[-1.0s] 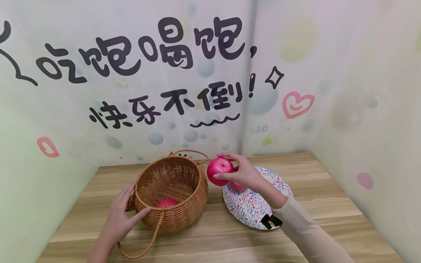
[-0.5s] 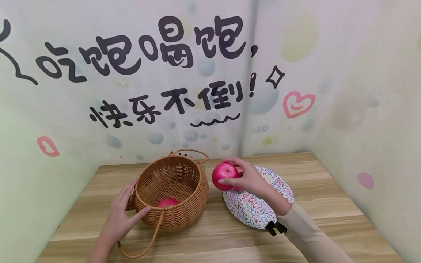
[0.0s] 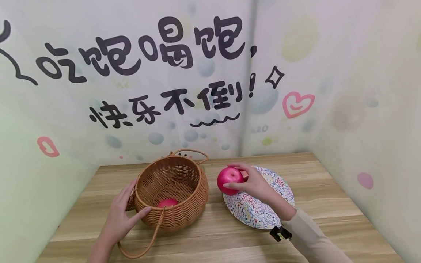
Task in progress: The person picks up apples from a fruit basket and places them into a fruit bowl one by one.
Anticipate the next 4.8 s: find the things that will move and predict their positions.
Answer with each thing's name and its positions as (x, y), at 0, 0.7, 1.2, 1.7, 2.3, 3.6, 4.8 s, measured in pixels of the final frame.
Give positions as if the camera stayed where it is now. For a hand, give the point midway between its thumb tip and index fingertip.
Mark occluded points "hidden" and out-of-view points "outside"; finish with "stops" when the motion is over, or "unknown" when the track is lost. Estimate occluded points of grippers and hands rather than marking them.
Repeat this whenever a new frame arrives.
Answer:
deep pink-red apple: (230, 180) (233, 186) (236, 190) (238, 194) (240, 198) (244, 202) (244, 202)
right hand: (226, 175) (229, 180) (231, 183) (234, 187) (235, 192) (240, 195) (240, 195)

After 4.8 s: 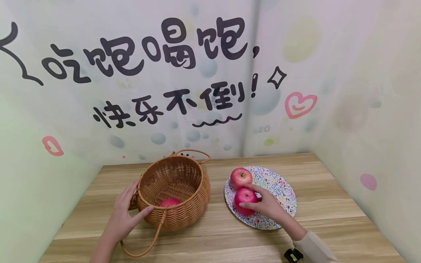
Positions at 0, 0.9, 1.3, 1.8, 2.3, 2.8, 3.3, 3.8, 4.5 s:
right hand: (242, 195) (245, 192) (245, 190) (243, 184) (241, 181) (235, 178) (230, 176) (226, 175) (220, 174)

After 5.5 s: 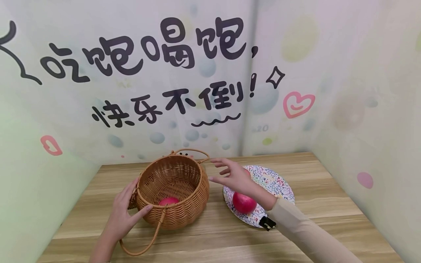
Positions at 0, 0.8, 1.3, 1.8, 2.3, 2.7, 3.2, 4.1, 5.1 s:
right hand: (209, 169) (202, 167) (196, 166) (189, 164) (184, 163) (180, 164) (174, 168) (166, 172) (163, 181)

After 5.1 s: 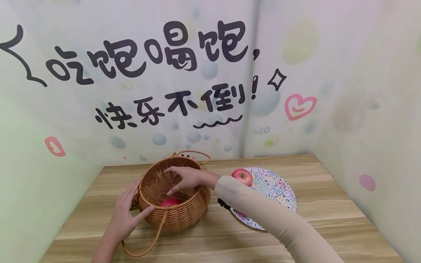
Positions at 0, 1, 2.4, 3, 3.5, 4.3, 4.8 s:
right hand: (165, 182) (166, 195) (164, 205) (163, 204) (166, 201) stops

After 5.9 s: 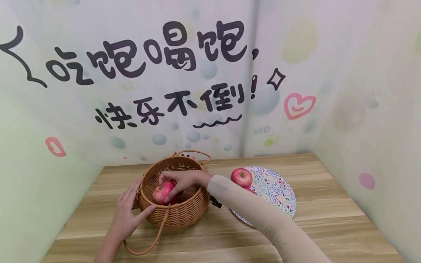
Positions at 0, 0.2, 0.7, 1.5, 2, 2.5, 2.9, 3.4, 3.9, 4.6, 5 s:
red apple with pale yellow top: (164, 194) (164, 193) (164, 192) (163, 185) (162, 181) (164, 177) (164, 175) (164, 175) (165, 173) (167, 172) (169, 171)
right hand: (163, 193) (161, 192) (161, 190) (160, 182) (160, 177) (162, 172) (162, 171) (162, 171) (162, 170) (165, 169) (166, 168)

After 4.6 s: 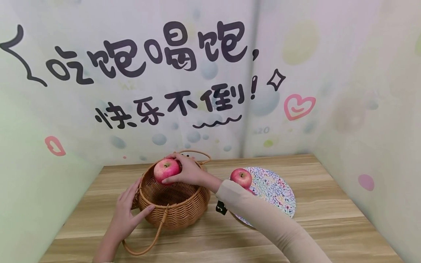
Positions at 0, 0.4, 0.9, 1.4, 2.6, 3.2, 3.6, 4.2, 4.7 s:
red apple with pale yellow top: (167, 172) (168, 171) (170, 171) (171, 170) (176, 172) (179, 173) (181, 174) (183, 176) (185, 177)
right hand: (164, 169) (165, 168) (168, 168) (169, 168) (173, 170) (176, 170) (178, 171) (180, 174) (183, 174)

